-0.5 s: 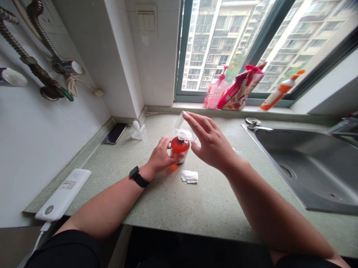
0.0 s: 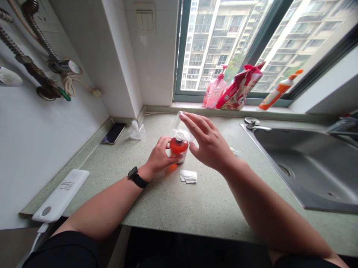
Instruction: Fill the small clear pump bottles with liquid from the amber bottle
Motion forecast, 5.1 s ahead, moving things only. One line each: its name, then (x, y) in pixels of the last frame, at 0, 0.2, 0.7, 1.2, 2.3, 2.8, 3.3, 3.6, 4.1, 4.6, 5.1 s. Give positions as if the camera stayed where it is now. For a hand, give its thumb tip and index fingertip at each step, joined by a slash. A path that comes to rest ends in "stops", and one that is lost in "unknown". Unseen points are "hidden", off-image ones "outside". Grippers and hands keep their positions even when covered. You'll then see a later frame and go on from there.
amber bottle: (179, 149) (179, 149) (179, 150) (179, 150) (177, 147) (175, 145) (164, 139) (165, 138) (170, 137) stops
small clear square bottle: (182, 127) (182, 127) (180, 127) (179, 128) (197, 130) (206, 140) (194, 153) (192, 156) (195, 156) (190, 155) (190, 154)
white pump head with tube: (235, 152) (235, 152) (235, 152) (235, 152) (235, 152) (235, 152) (235, 152) (235, 152) (235, 152) (231, 149) (230, 141)
left hand: (183, 158)/(178, 145) (183, 158)/(178, 145) (184, 159)/(177, 146) (185, 159)/(177, 145) (183, 156)/(177, 142) (181, 154)/(174, 139) (170, 144)/(161, 133) (169, 144)/(158, 128) (195, 159)/(191, 142) (188, 161)/(183, 143) (188, 162)/(185, 147)
right hand: (195, 141)/(180, 113) (195, 142)/(178, 115) (194, 141)/(177, 117) (195, 141)/(177, 117) (198, 144)/(200, 121) (204, 150)/(210, 135) (196, 159)/(195, 149) (194, 161)/(191, 152) (203, 152)/(199, 141) (227, 154)/(228, 148) (224, 145)/(225, 141)

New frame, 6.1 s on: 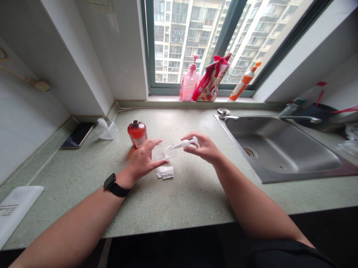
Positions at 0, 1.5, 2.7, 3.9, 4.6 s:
small clear square bottle: (166, 152) (168, 149) (172, 154) (173, 156) (84, 148)
white pump head with tube: (186, 144) (171, 140) (176, 144) (177, 151) (82, 136)
left hand: (169, 162)/(163, 142) (168, 157)/(160, 140) (170, 163)/(165, 144) (173, 170)/(165, 149) (95, 151)/(70, 146)
right hand: (182, 150)/(181, 144) (180, 145)/(176, 141) (179, 149)/(173, 142) (174, 161)/(173, 153) (190, 139)/(190, 132)

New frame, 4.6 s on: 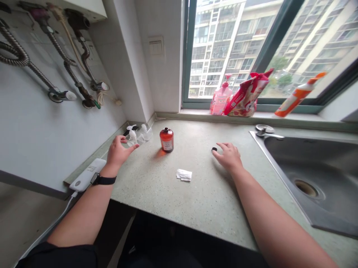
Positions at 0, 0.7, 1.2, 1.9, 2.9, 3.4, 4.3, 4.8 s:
amber bottle: (167, 140) (167, 140) (167, 139) (166, 139) (168, 140) (168, 140) (166, 140) (158, 135)
small black bottle cap: (214, 150) (214, 148) (215, 146) (166, 122) (164, 128) (165, 129) (165, 130) (157, 127)
left hand: (137, 145)/(124, 139) (139, 144)/(128, 138) (170, 141)/(162, 128) (172, 142)/(163, 131) (172, 142)/(163, 132) (172, 142)/(164, 131) (170, 141)/(162, 132) (163, 135)/(153, 127)
right hand: (214, 151)/(215, 145) (213, 150)/(210, 147) (214, 147)/(216, 148) (166, 125)/(169, 124) (171, 124)/(171, 126) (170, 126)/(168, 125) (164, 131)/(163, 130) (170, 123)/(169, 119)

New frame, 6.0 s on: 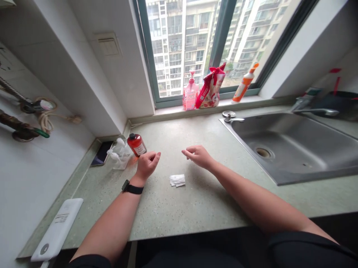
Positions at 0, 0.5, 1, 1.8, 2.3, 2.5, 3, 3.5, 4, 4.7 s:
amber bottle: (137, 145) (137, 145) (137, 145) (137, 145) (137, 145) (137, 145) (137, 145) (137, 145) (152, 144) (169, 152)
small black bottle cap: (132, 137) (132, 137) (132, 137) (132, 137) (132, 137) (132, 137) (132, 137) (133, 137) (148, 135) (169, 144)
left hand: (159, 154)/(151, 165) (168, 158)/(158, 166) (165, 157)/(157, 164) (165, 156)/(156, 163) (166, 157)/(157, 163) (166, 157)/(157, 164) (156, 151)/(154, 163) (145, 144)/(126, 133) (159, 145)/(142, 132) (177, 159)/(166, 143)
right hand: (181, 151)/(189, 161) (182, 155)/(191, 163) (181, 155)/(192, 164) (182, 156)/(191, 164) (182, 156)/(191, 164) (182, 156)/(191, 164) (182, 157)/(190, 164) (182, 159)/(189, 166) (182, 160)/(188, 166) (182, 152)/(185, 158)

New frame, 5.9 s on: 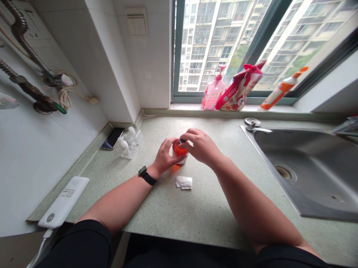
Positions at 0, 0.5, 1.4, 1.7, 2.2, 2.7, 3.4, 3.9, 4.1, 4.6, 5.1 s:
amber bottle: (180, 151) (181, 151) (181, 152) (181, 152) (180, 152) (181, 151) (181, 151) (181, 151) (181, 151) (183, 149) (206, 134)
small black bottle cap: (182, 141) (182, 142) (183, 141) (183, 142) (183, 140) (183, 142) (220, 144) (220, 145) (221, 145) (222, 147) (222, 149)
left hand: (187, 155)/(180, 142) (186, 156)/(180, 142) (187, 155)/(181, 141) (186, 156)/(180, 142) (187, 156)/(180, 140) (187, 155)/(181, 141) (186, 156)/(180, 139) (185, 156)/(179, 139) (185, 156)/(179, 139) (190, 156)/(181, 140) (213, 138)/(204, 127)
right hand: (181, 142)/(180, 144) (179, 149)/(180, 143) (183, 143)/(177, 141) (187, 142)/(174, 142) (180, 144)/(182, 141) (186, 141)/(175, 142) (220, 147)/(221, 144) (220, 148)/(218, 142) (220, 148)/(218, 143) (220, 150)/(218, 147) (217, 150)/(220, 140)

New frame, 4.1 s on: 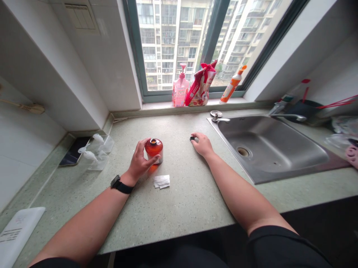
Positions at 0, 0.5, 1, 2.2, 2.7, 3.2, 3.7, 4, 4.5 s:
amber bottle: (154, 151) (156, 149) (177, 130) stops
small clear square bottle: (96, 162) (96, 162) (96, 162) (94, 161) (98, 160) (160, 155) (162, 162) (161, 164) (162, 166)
white pump head with tube: (88, 155) (88, 155) (88, 155) (86, 153) (95, 151) (159, 146) (160, 150) stops
left hand: (158, 156)/(150, 140) (163, 155)/(153, 141) (183, 133)/(174, 124) (91, 158)/(71, 157) (106, 160)/(88, 152) (159, 163)/(153, 148) (159, 163)/(155, 152) (159, 162)/(156, 155) (159, 163)/(157, 155)
right hand: (193, 141)/(190, 137) (193, 144)/(191, 141) (190, 143)/(192, 134) (178, 159)/(173, 157) (179, 157)/(174, 153) (173, 153)/(171, 151) (155, 154)/(160, 149) stops

